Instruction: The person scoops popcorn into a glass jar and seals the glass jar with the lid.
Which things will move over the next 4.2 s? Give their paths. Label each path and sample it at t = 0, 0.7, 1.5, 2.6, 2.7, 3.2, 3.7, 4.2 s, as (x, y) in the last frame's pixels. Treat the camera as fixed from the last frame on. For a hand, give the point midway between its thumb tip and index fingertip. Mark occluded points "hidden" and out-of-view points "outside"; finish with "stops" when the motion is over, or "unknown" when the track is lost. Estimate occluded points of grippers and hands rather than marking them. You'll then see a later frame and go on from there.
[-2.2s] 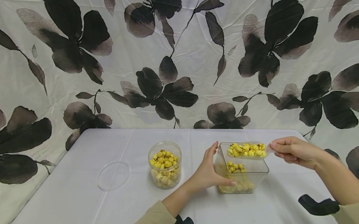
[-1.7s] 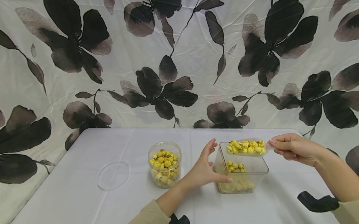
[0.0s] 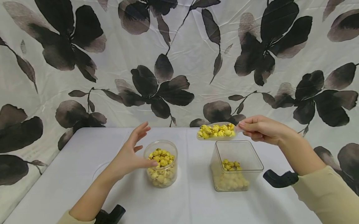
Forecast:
translucent plastic scoop: (219, 132) (190, 138) (173, 146) (178, 137) (179, 136) (186, 135) (204, 130) (226, 132)
left hand: (149, 142) (151, 154) stops
right hand: (231, 129) (203, 131) (183, 136) (182, 127) (183, 127) (194, 127) (220, 123) (238, 128)

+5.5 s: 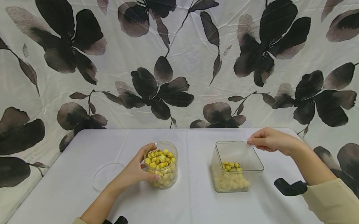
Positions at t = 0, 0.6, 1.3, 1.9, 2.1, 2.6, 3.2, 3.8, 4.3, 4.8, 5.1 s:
translucent plastic scoop: (238, 151) (230, 158) stops
right hand: (243, 144) (235, 152) (235, 148) (231, 138) (228, 135) (213, 125) (192, 132) (176, 141) (166, 149) (163, 156) (161, 158)

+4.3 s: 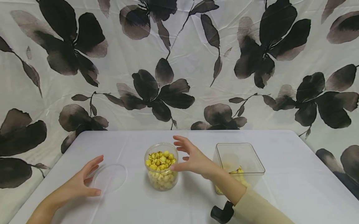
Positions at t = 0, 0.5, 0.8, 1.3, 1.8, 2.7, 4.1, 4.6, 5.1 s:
clear round jar lid: (110, 179) (110, 179) (110, 178) (111, 177) (116, 178) (122, 167) (128, 150) (135, 143) (149, 146)
left hand: (99, 170) (101, 178) (104, 178) (105, 173) (109, 170) (120, 162) (126, 144) (135, 139) (153, 142)
right hand: (167, 150) (164, 157) (162, 159) stops

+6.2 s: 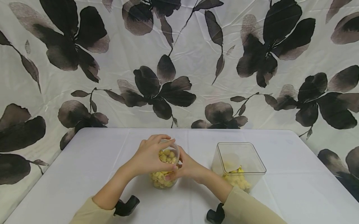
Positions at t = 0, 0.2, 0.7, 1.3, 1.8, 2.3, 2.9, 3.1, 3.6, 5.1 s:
left hand: (171, 153) (171, 153) (165, 146) (167, 151) (165, 149) (166, 154) (168, 153) (168, 155) (166, 153) (166, 157)

